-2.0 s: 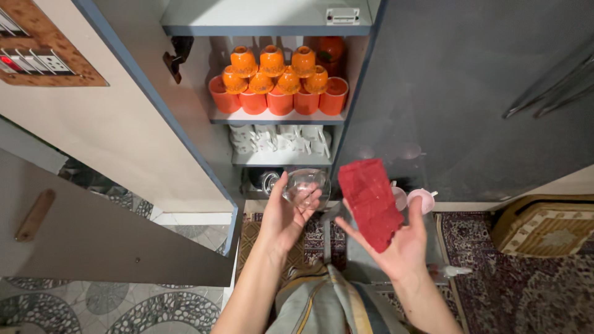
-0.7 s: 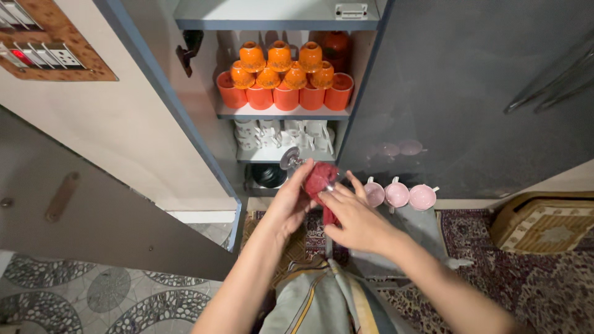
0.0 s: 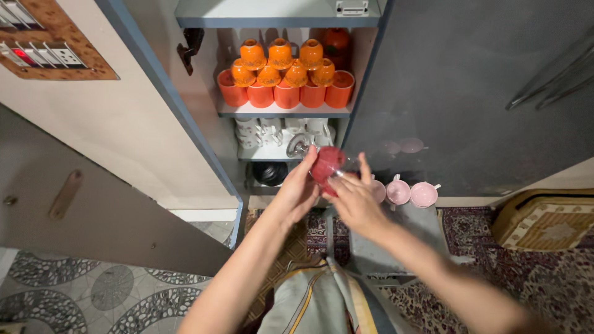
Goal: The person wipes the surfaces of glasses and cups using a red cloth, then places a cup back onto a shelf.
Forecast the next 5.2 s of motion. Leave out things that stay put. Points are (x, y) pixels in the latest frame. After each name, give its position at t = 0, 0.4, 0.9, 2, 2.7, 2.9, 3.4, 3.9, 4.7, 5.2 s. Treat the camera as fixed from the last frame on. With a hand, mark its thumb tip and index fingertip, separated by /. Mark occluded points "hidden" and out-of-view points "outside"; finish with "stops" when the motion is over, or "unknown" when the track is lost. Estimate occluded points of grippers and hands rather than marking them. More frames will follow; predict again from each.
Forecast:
clear stemmed glass: (324, 162) (327, 159) (322, 149) (322, 150) (324, 154) (325, 156) (325, 153) (330, 143) (333, 146) (336, 146)
red cloth: (327, 169) (330, 165) (325, 156) (323, 157) (330, 175) (321, 162) (321, 161) (330, 153) (342, 166) (346, 167)
left hand: (309, 150)/(331, 156) (315, 143)/(336, 152) (309, 133)/(327, 132) (313, 135)/(328, 137) (310, 138)/(325, 140) (311, 138)/(328, 141) (309, 135)/(327, 140) (319, 143)/(331, 143) (321, 148)/(331, 138) (324, 149)/(335, 140)
right hand: (328, 196)/(326, 180) (335, 191)/(329, 179) (324, 187)/(321, 169) (316, 191)/(318, 160) (325, 184)/(323, 164) (321, 193)/(320, 167) (320, 189)/(320, 165) (327, 181)/(330, 161) (345, 170)/(335, 158) (350, 172)/(340, 162)

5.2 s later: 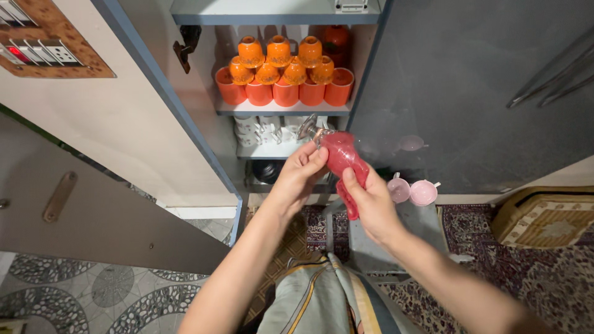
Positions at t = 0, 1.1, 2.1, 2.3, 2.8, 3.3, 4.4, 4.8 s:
clear stemmed glass: (336, 147) (331, 158) (337, 152) (340, 147) (335, 151) (330, 146) (326, 155) (309, 168)
red cloth: (346, 167) (344, 175) (353, 169) (342, 161) (341, 164) (345, 167) (328, 170) (314, 176)
left hand: (324, 149)/(336, 140) (317, 154)/(326, 154) (331, 163)/(337, 145) (331, 158)/(341, 149) (326, 164)/(337, 164) (323, 149)/(314, 160) (315, 153)/(333, 138) (290, 143)/(318, 148)
right hand: (350, 172)/(340, 162) (345, 182)/(339, 173) (362, 173)/(350, 170) (347, 186)/(348, 171) (350, 193)/(347, 175) (345, 178)/(343, 166) (335, 205)/(331, 177) (345, 202)/(324, 178)

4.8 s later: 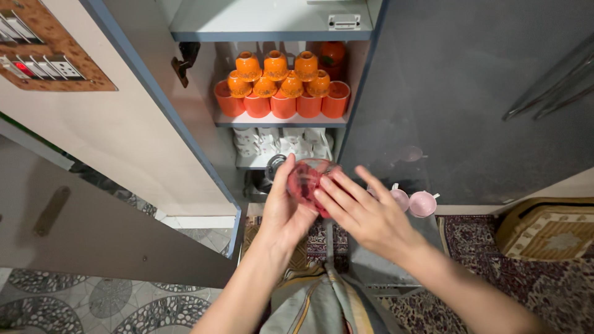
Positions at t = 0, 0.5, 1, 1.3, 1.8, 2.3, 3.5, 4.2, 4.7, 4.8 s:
clear stemmed glass: (306, 180) (306, 184) (305, 185) (306, 186) (307, 188) (319, 193) (321, 191) (314, 186) (315, 173) (313, 172)
red cloth: (311, 188) (320, 193) (323, 194) (324, 195) (328, 198) (339, 207) (341, 206) (329, 195) (310, 191) (322, 197)
left hand: (287, 156)/(315, 160) (285, 158)/(320, 167) (285, 160)/(325, 169) (286, 159)/(327, 171) (288, 160)/(330, 173) (296, 161)/(334, 176) (300, 160)/(346, 176) (292, 154)/(336, 168) (304, 154)/(317, 162) (305, 154)/(306, 157)
right hand: (342, 214)/(321, 191) (342, 223)/(317, 204) (335, 235)/(313, 205) (333, 237)/(313, 207) (337, 246)/(317, 211) (333, 247)/(331, 210) (328, 248)/(327, 210) (343, 240)/(326, 205) (318, 212)/(316, 189) (328, 194)/(317, 181)

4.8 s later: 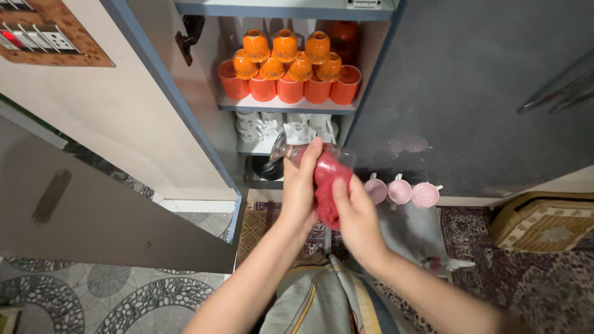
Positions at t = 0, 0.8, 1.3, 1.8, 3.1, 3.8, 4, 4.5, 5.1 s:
clear stemmed glass: (321, 160) (338, 159) (343, 155) (345, 153) (344, 162) (357, 158) (353, 159) (349, 161) (354, 168)
red cloth: (329, 186) (343, 169) (347, 166) (347, 164) (362, 181) (361, 174) (373, 178) (368, 179) (380, 177)
left hand: (314, 141)/(314, 144) (331, 148)/(344, 159) (338, 155)/(342, 160) (337, 149)/(338, 156) (343, 161)/(357, 155) (352, 172)/(363, 170) (353, 172)/(353, 149) (346, 170)/(357, 153) (323, 160)/(349, 154)
right hand: (337, 183)/(325, 170) (347, 195)/(351, 176) (353, 192)/(358, 175) (354, 191)/(360, 174) (370, 195)/(363, 177) (367, 202)/(372, 181) (388, 194)/(377, 178) (379, 192)/(367, 185) (403, 187)/(390, 168)

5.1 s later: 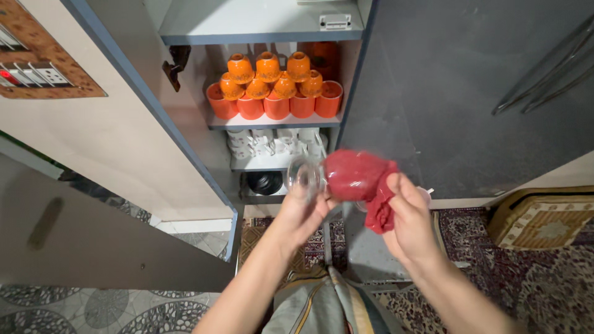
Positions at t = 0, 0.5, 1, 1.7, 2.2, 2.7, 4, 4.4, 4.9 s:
clear stemmed glass: (342, 175) (349, 224) (327, 200) (339, 189) (346, 189) hidden (351, 193) (327, 189) (318, 176)
red cloth: (367, 183) (364, 181) (326, 197) (342, 185) (351, 185) (347, 162) (354, 194) (329, 173) (331, 177)
left hand: (310, 169)/(335, 162) (326, 176)/(330, 181) (324, 167)/(320, 176) (318, 166)/(317, 177) (324, 155)/(328, 165) (343, 146)/(338, 171) (325, 147)/(330, 178) (321, 155)/(336, 176) (294, 149)/(315, 164)
right hand: (389, 191)/(376, 174) (388, 173)/(374, 166) (329, 223)/(335, 177) (329, 212)/(326, 160) (341, 207)/(332, 164) (330, 205)/(354, 155) (357, 210)/(332, 183) (329, 215)/(338, 166) (332, 222)/(316, 198)

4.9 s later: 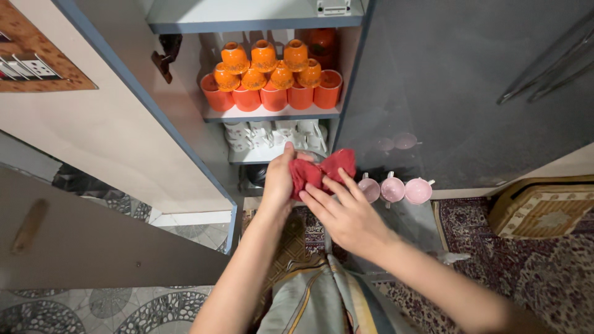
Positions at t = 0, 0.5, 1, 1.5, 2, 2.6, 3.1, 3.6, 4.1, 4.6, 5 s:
clear stemmed glass: (311, 170) (314, 172) (319, 173) (334, 197) (332, 206) (311, 204) (322, 196) (329, 178) (326, 190) (331, 180) (358, 193)
red cloth: (323, 172) (328, 172) (336, 171) (350, 233) (345, 241) (329, 201) (345, 201) (343, 197) (349, 188) (359, 181) (363, 171)
left hand: (286, 143)/(308, 158) (298, 153)/(318, 166) (320, 168)/(329, 178) (327, 183)/(331, 202) (327, 205)/(326, 214) (297, 186)/(313, 199) (297, 183)/(316, 191) (326, 194)/(328, 198) (316, 190)/(333, 194) (333, 187)/(339, 190) (364, 223)/(359, 207)
right hand: (326, 217)/(308, 193) (316, 189)/(319, 177) (331, 194)/(333, 153) (333, 233)/(334, 219) (331, 241)/(328, 226) (334, 214)/(334, 193) (347, 207)/(349, 188) (358, 190)/(346, 181) (355, 194)/(354, 188) (367, 186)/(368, 180) (373, 178)/(372, 169)

